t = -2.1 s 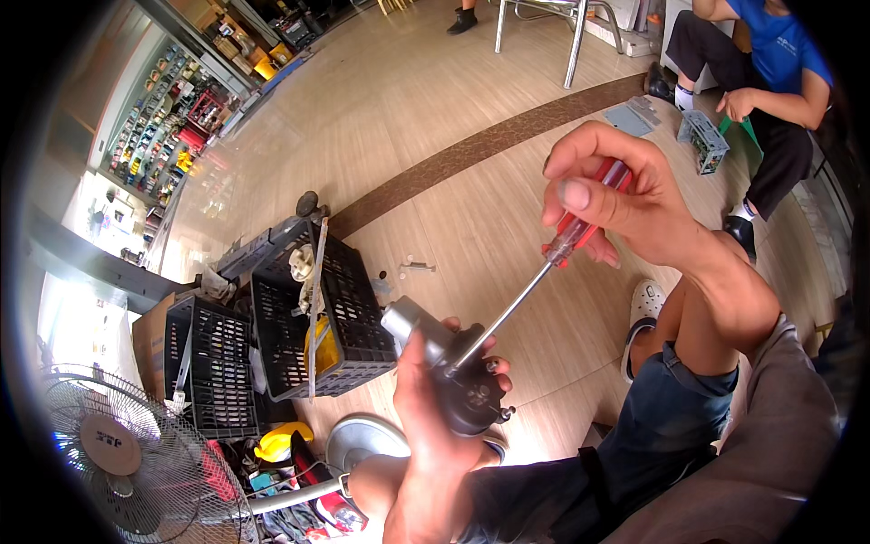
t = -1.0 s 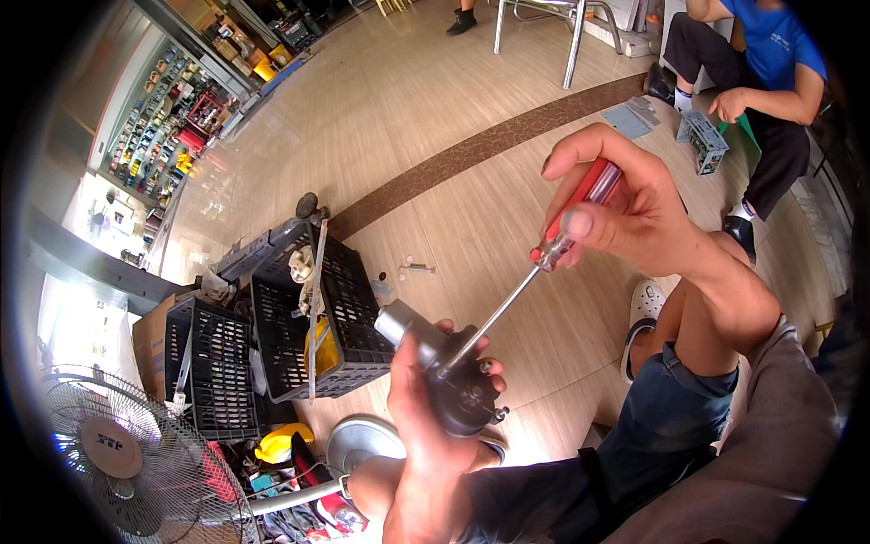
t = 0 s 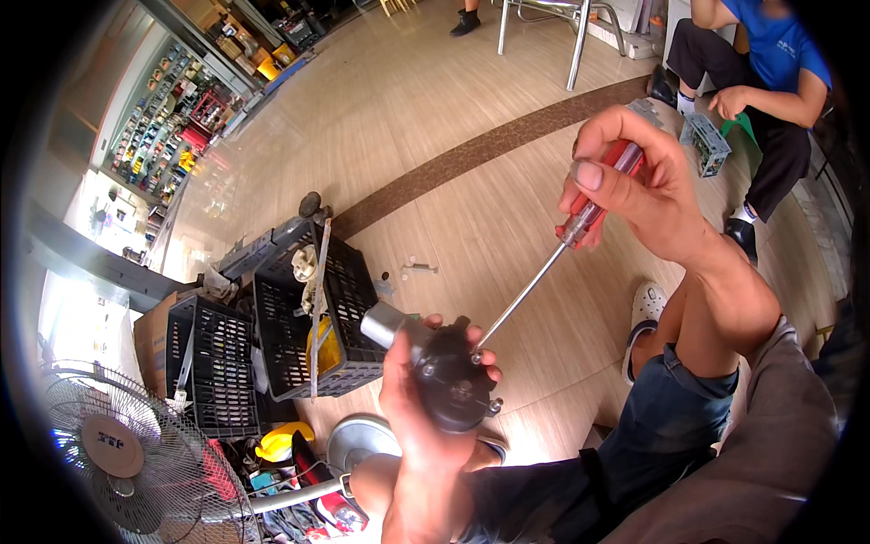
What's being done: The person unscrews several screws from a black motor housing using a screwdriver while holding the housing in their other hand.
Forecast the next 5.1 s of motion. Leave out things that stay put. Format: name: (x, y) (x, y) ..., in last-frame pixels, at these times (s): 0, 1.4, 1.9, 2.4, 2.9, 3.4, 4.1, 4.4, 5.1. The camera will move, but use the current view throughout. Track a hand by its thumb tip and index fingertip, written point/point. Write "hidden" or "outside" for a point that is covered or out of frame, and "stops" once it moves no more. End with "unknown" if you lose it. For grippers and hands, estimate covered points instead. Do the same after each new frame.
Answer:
black motor housing with silver cylinder: (446, 373) (443, 377) (444, 376) (444, 377) (448, 375) (439, 383) (440, 397) (453, 389) (452, 373)
red-handled screwdriver: (572, 235) (573, 256) (575, 257) (576, 257) (570, 254) (537, 272) (496, 292) (504, 284) (520, 269)
left hand: (395, 336)/(442, 322) (397, 340)/(435, 325) (395, 341)/(436, 325) (393, 341)/(437, 327) (400, 341)/(439, 327) (407, 345)/(441, 333) (410, 371)/(431, 359) (422, 359)/(446, 353) (425, 342)/(450, 340)
right hand: (584, 166)/(577, 159) (587, 201)/(582, 185) (587, 205)/(583, 189) (585, 206)/(581, 189) (578, 217)/(565, 175) (568, 237)/(563, 192) (501, 271)/(491, 235) (513, 265)/(497, 231) (527, 256)/(506, 220)

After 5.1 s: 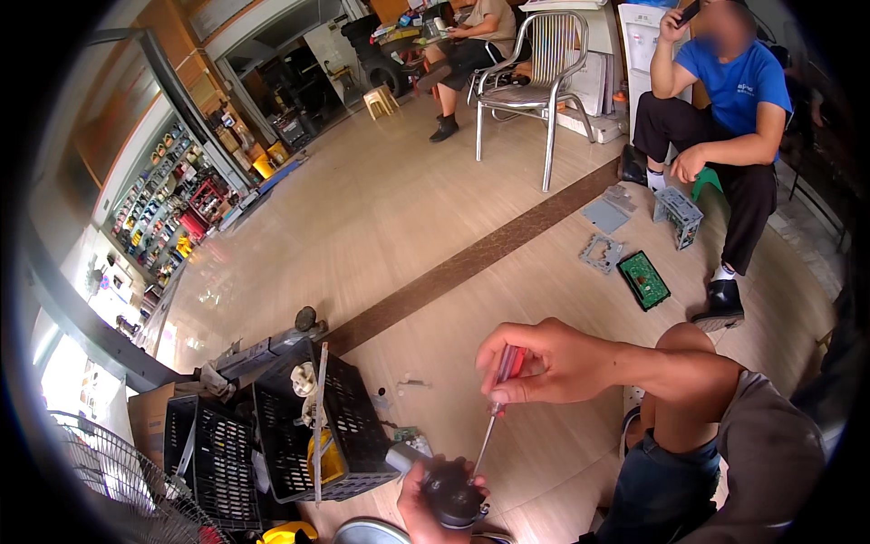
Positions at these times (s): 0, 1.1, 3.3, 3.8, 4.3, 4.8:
black motor housing with silver cylinder: (446, 487) (444, 492) (429, 497) (431, 497) (431, 497) (441, 496)
red-handled screwdriver: (496, 407) (505, 414) (475, 436) (487, 423) (499, 408) (511, 392)
left hand: (420, 463)/(443, 459) (416, 466)/(437, 460) (385, 468)/(433, 456) (387, 468)/(434, 456) (387, 467)/(432, 455) (396, 469)/(436, 455)
right hand: (502, 396)/(482, 365) (510, 394)/(492, 370) (491, 377)/(479, 342) unknown

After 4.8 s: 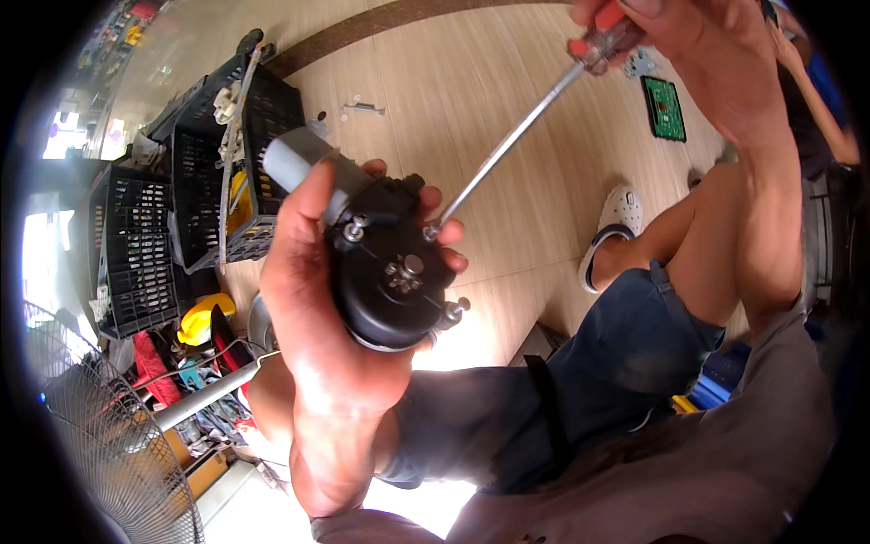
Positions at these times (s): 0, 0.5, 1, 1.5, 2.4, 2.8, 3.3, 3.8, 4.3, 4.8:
black motor housing with silver cylinder: (381, 252) (382, 251) (376, 258) (377, 255) (382, 254) (385, 253) (384, 251) (383, 249) (374, 249) (397, 237)
red-handled screwdriver: (585, 63) (599, 75) (597, 76) (605, 73) (602, 83) (614, 83) (603, 90) (611, 86) (605, 85) (602, 86)
left hand: (305, 183)/(387, 164) (323, 174)/(383, 172) (310, 181)/(372, 175) (314, 179)/(376, 171) unknown
right hand: outside (653, 10)/outside (661, 28)/outside (678, 36)/outside (657, 53)/outside (674, 47)/outside (653, 46)/(637, 2) (669, 47)/outside (666, 54)/outside (672, 59)/(653, 14)

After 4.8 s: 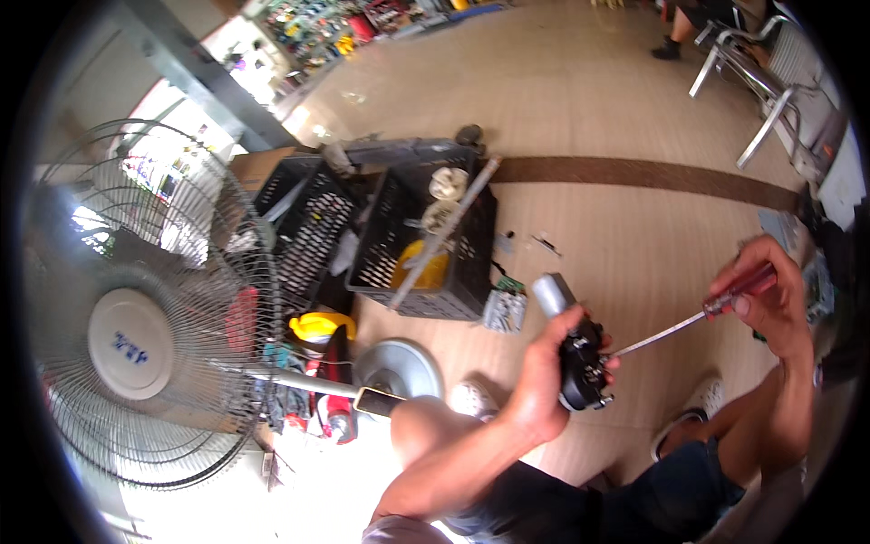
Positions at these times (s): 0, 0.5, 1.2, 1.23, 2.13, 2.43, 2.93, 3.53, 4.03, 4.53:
black motor housing with silver cylinder: (579, 358) (577, 352) (567, 350) (568, 350) (565, 355) (557, 353) (554, 349) (558, 343) stops
red-handled screwdriver: (711, 309) (701, 297) (685, 291) (687, 291) (683, 298) (677, 295) (686, 285) (698, 288) (697, 279) (703, 280)
left hand: (580, 306)/(598, 317) (569, 311)/(586, 315) (554, 306)/(568, 318) (555, 305)/(569, 318) (550, 310)/(566, 321) (547, 310)/(564, 319) (538, 304)/(567, 311) (540, 295)/(573, 302) (545, 286)/(580, 295) (541, 287)/(576, 294)
right hand: (746, 299)/(749, 267) (719, 279)/(722, 250) (701, 264)/(703, 241) (701, 263)/(702, 240) (706, 280)/(706, 248) (696, 271)/(699, 238) (704, 274)/(706, 234) (719, 275)/(712, 239) (712, 266)/(708, 225) (715, 261)/(711, 226)

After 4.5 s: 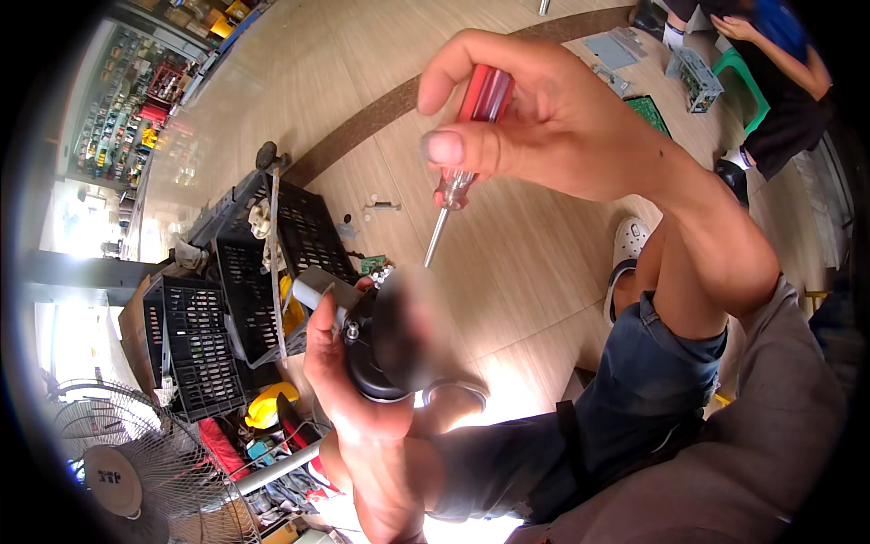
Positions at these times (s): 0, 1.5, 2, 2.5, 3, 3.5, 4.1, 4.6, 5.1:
black motor housing with silver cylinder: (374, 339) (379, 340) (381, 342) (384, 331) (390, 330) (388, 329) (393, 327) stops
red-handled screwdriver: (451, 194) (472, 190) (481, 200) (483, 203) (488, 210) (489, 210) (494, 213) (487, 213) (494, 219)
left hand: (319, 302)/(361, 281) (325, 303)/(368, 283) (328, 302)/(365, 284) (339, 297)/(380, 282) (345, 296)/(384, 284) stops
right hand: (446, 162)/(428, 115) (458, 107)/(471, 122) (479, 132)/(481, 131) (496, 146)/(487, 124) (491, 160)/(488, 146) (492, 168)/(489, 150) (500, 166)/(488, 142) (481, 159)/(470, 151) (476, 154)/(461, 144)

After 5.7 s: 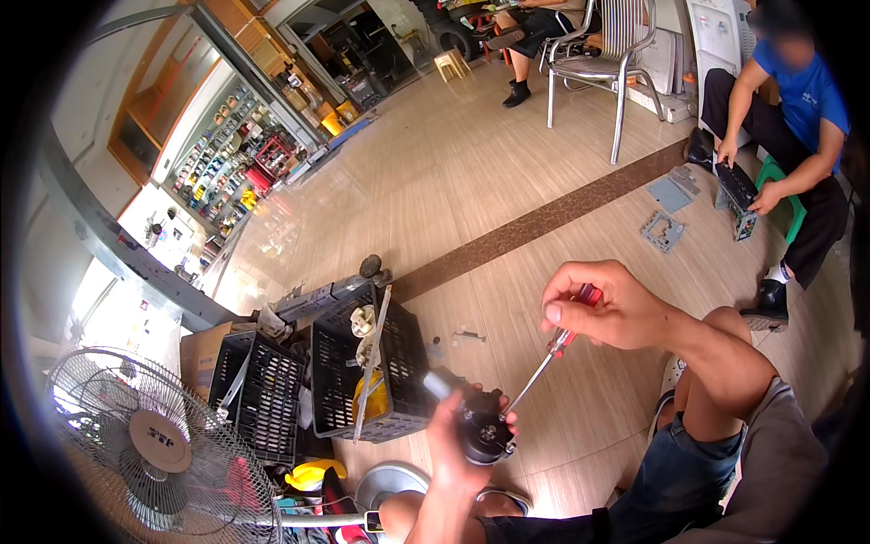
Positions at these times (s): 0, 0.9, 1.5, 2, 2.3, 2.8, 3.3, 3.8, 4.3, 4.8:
right hand: (554, 317)/(545, 308) (558, 320)/(542, 303) (551, 309)/(538, 292) (551, 309)/(540, 294) (549, 320)/(537, 300) (548, 303)/(535, 281) (550, 292)/(538, 272) (554, 295)/(543, 281) (555, 287)/(548, 277) (559, 298)/(547, 281)

